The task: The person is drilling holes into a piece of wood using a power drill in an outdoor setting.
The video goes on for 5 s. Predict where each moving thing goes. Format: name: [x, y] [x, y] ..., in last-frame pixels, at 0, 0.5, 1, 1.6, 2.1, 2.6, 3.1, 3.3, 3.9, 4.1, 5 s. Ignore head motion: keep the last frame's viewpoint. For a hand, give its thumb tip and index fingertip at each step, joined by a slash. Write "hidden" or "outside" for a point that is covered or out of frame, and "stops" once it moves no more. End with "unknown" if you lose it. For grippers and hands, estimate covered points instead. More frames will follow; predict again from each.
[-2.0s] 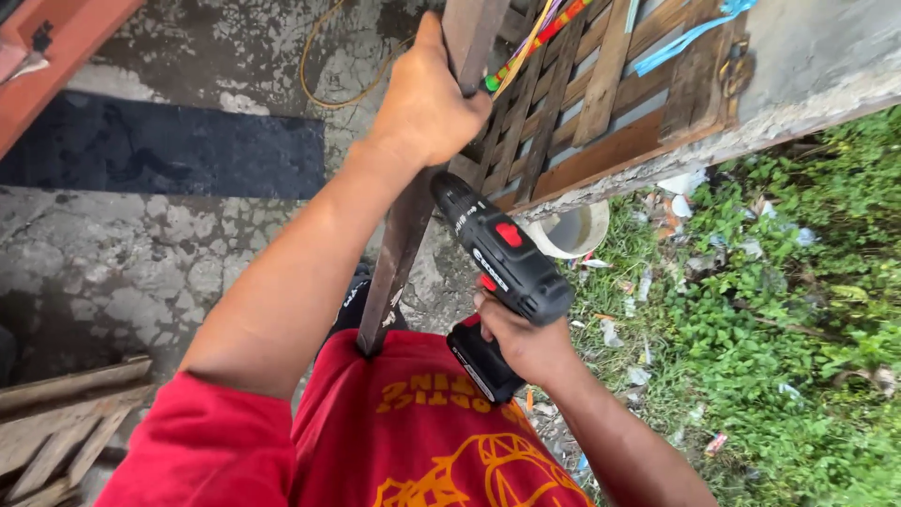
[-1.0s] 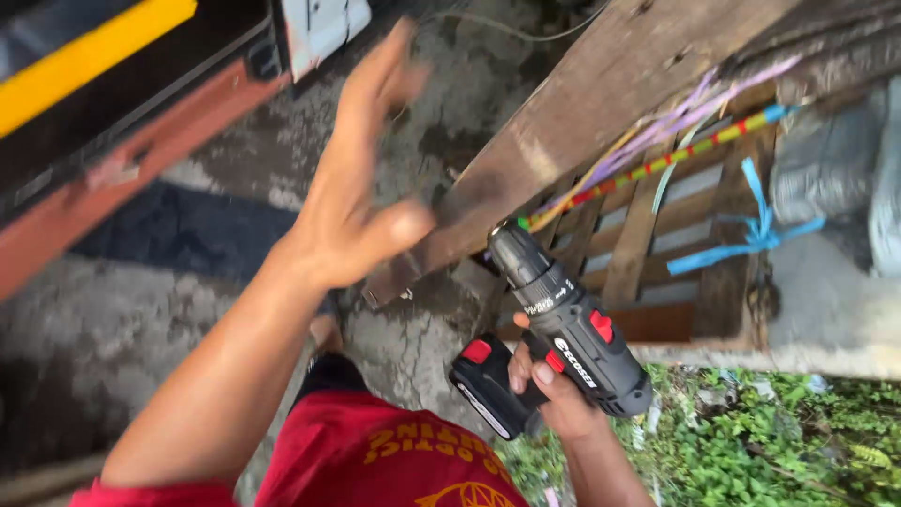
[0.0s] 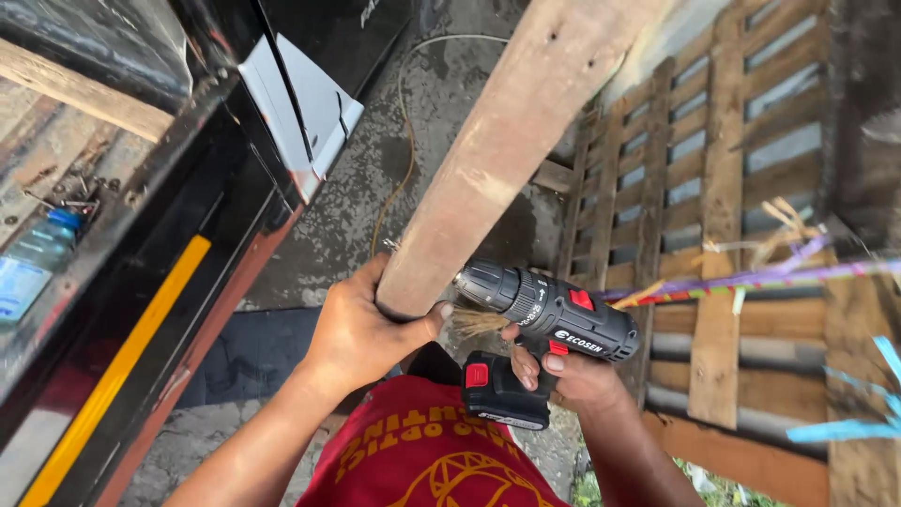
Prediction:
black and red cordless drill: [553, 324] [578, 168] [556, 103] [549, 83] [560, 106] [564, 116] [563, 124] [549, 159] [464, 337] [467, 421] outside
long wooden beam with peeling white paint: [429, 261] [478, 101] [469, 46] [449, 26] [461, 43] [469, 54] [471, 56] [466, 92] [423, 233] [432, 302] outside
left hand: [447, 314]/[423, 275] [489, 143]/[463, 118] [484, 71]/[455, 68] [455, 38]/[445, 54] [466, 58]/[458, 73] [472, 67]/[464, 81] [495, 85]/[472, 59] [483, 123]/[475, 97] [438, 293]/[441, 272] [441, 362]/[445, 339] outside
right hand: [555, 364]/[516, 326] [576, 194]/[548, 172] [568, 126]/[536, 118] [553, 105]/[526, 87] [562, 128]/[536, 111] [566, 140]/[533, 132] [552, 144]/[536, 120] [530, 178]/[523, 156] [450, 369]/[454, 354] [449, 460]/[456, 448] outside

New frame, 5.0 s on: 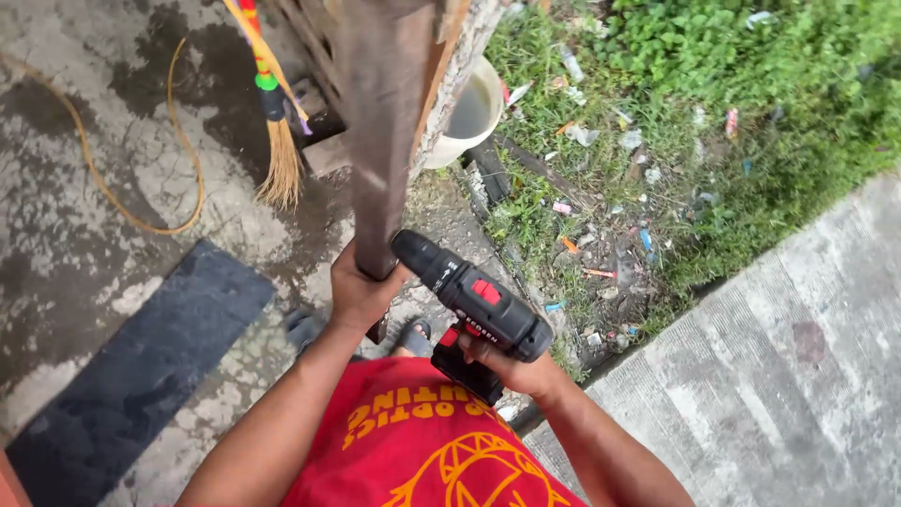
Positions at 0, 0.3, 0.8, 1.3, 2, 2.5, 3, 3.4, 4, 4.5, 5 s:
black and red cordless drill: [476, 310] [487, 300] [576, 322] [592, 275] [600, 206] [574, 183] [573, 185] [551, 198] [540, 220] stops
long wooden beam with peeling white paint: [377, 225] [394, 230] [515, 257] [554, 235] [556, 197] [525, 188] [534, 187] [532, 190] [527, 208] [535, 202] [527, 204]
left hand: [407, 268]/[392, 245] [416, 274]/[401, 256] [511, 288]/[493, 256] [567, 265]/[547, 249] [567, 222]/[547, 213] [538, 208]/[519, 198] [539, 200]/[524, 193] [516, 222]/[497, 214] [552, 208]/[525, 209] [593, 259]/[573, 257] [602, 223]/[587, 225]
right hand: [467, 348]/[461, 327] [481, 335]/[477, 313] [560, 336]/[559, 317] [589, 289]/[588, 286] [595, 218]/[592, 214] [574, 189]/[567, 190] [568, 190]/[562, 191] [543, 199]/[541, 202] [532, 216]/[527, 222] stops

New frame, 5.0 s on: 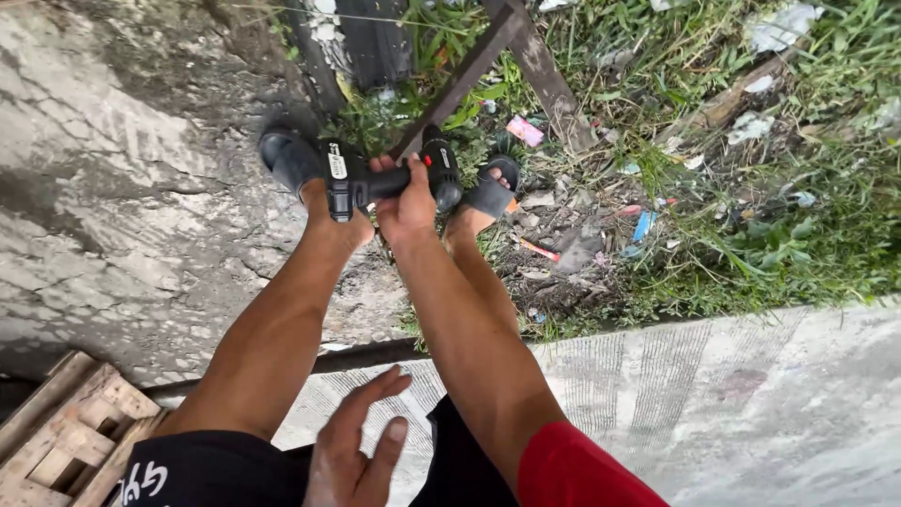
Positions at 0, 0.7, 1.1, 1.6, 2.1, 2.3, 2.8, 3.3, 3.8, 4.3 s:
black and red cordless drill: [425, 172] [442, 162] [453, 154] [457, 158] [458, 169] [456, 164] [459, 163] [461, 166] stops
long wooden beam with peeling white paint: [422, 127] [402, 134] [403, 132] [409, 119] [411, 133] [409, 129] [409, 129] [408, 133] [425, 137] [431, 144]
left hand: [399, 419]/[388, 372] [390, 354]/[386, 321] [434, 260]/[424, 243] [453, 118]/[460, 143] [455, 131]/[469, 158] [454, 123]/[469, 151] [457, 115]/[476, 154] [460, 120]/[475, 152] [436, 147]/[442, 162] [441, 160]/[436, 140]
right hand: [419, 157]/[408, 158] [425, 175]/[427, 182] [429, 171]/[437, 167] [433, 165]/[436, 159] [436, 183]/[440, 180] [437, 181]/[441, 177] [435, 178]/[438, 181] [438, 180]/[441, 182] [446, 185]/[451, 182] [452, 182]/[454, 182]

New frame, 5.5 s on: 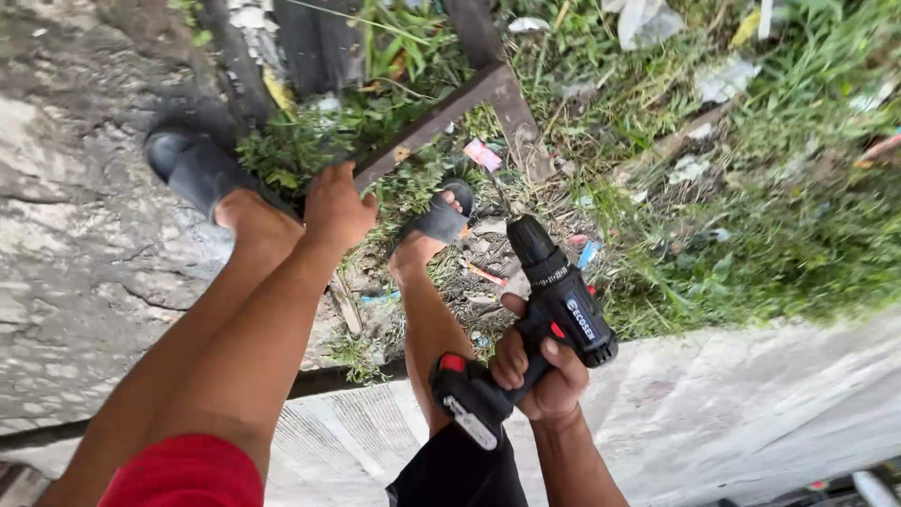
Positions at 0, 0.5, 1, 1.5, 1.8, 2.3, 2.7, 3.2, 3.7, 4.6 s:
black and red cordless drill: [555, 313] [547, 304] [538, 295] [555, 323] [535, 319] [568, 325] [603, 398] outside hidden hidden
long wooden beam with peeling white paint: [373, 166] [415, 150] [415, 150] [415, 150] [415, 150] [389, 147] [482, 159] hidden hidden hidden
left hand: [375, 197]/[353, 167] [551, 261]/[573, 218] [540, 223]/[546, 217] [563, 272]/[567, 275] [530, 240]/[529, 247] [384, 170]/[356, 133] [463, 197]/[436, 156] unknown
right hand: [545, 341]/[508, 294] [544, 340]/[499, 302] [517, 325]/[490, 306] [533, 360]/[503, 330] [487, 347]/[493, 325] [535, 343]/[533, 306] [569, 420]/[569, 364] unknown

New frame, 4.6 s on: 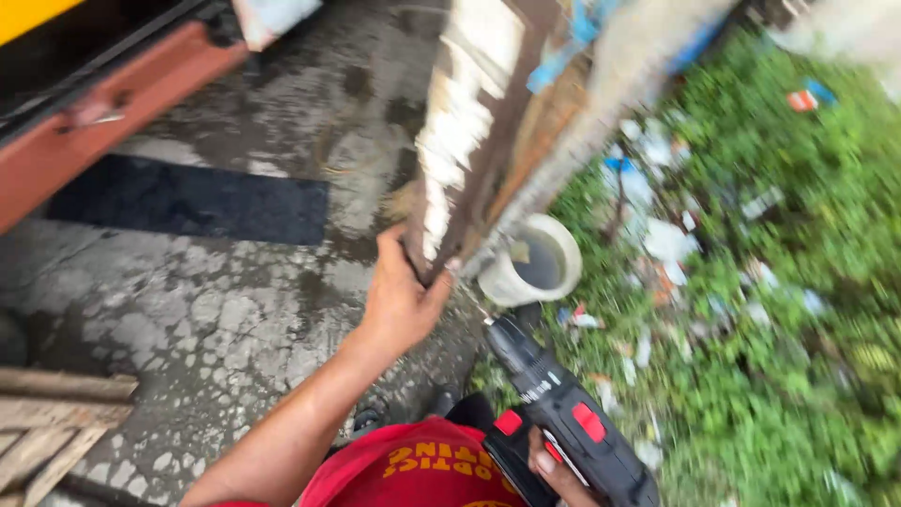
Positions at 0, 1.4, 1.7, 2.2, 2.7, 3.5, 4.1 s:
black and red cordless drill: [566, 420] [321, 172] [325, 154] [367, 178] [393, 196] [403, 198] [389, 188]
long wooden beam with peeling white paint: [434, 232] [216, 57] [228, 46] [270, 39] [293, 39] [309, 43] [311, 48]
left hand: [448, 260]/[402, 224] [193, 51]/[155, 22] [206, 38]/[172, 12] [256, 32]/[223, 1] [284, 31]/[259, 6] [298, 40]/[272, 15] [300, 43]/[269, 16]
right hand: [541, 444]/[545, 402] [288, 231]/[298, 217] [297, 175]/[310, 161] [341, 193]/[353, 181] [372, 214]/[386, 200] [381, 212]/[397, 195] [372, 204]/[385, 184]

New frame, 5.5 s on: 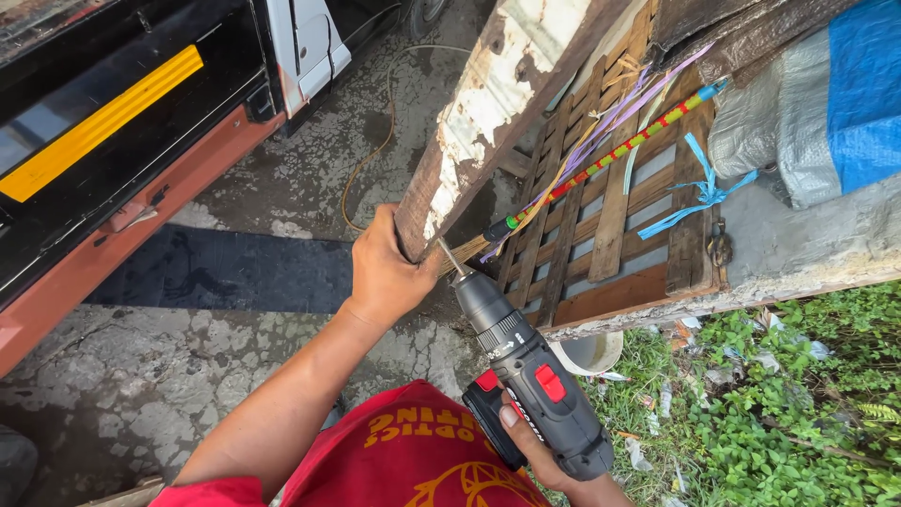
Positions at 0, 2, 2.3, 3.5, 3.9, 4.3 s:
black and red cordless drill: [532, 387] hidden [544, 390] [526, 344] [510, 333] [503, 323]

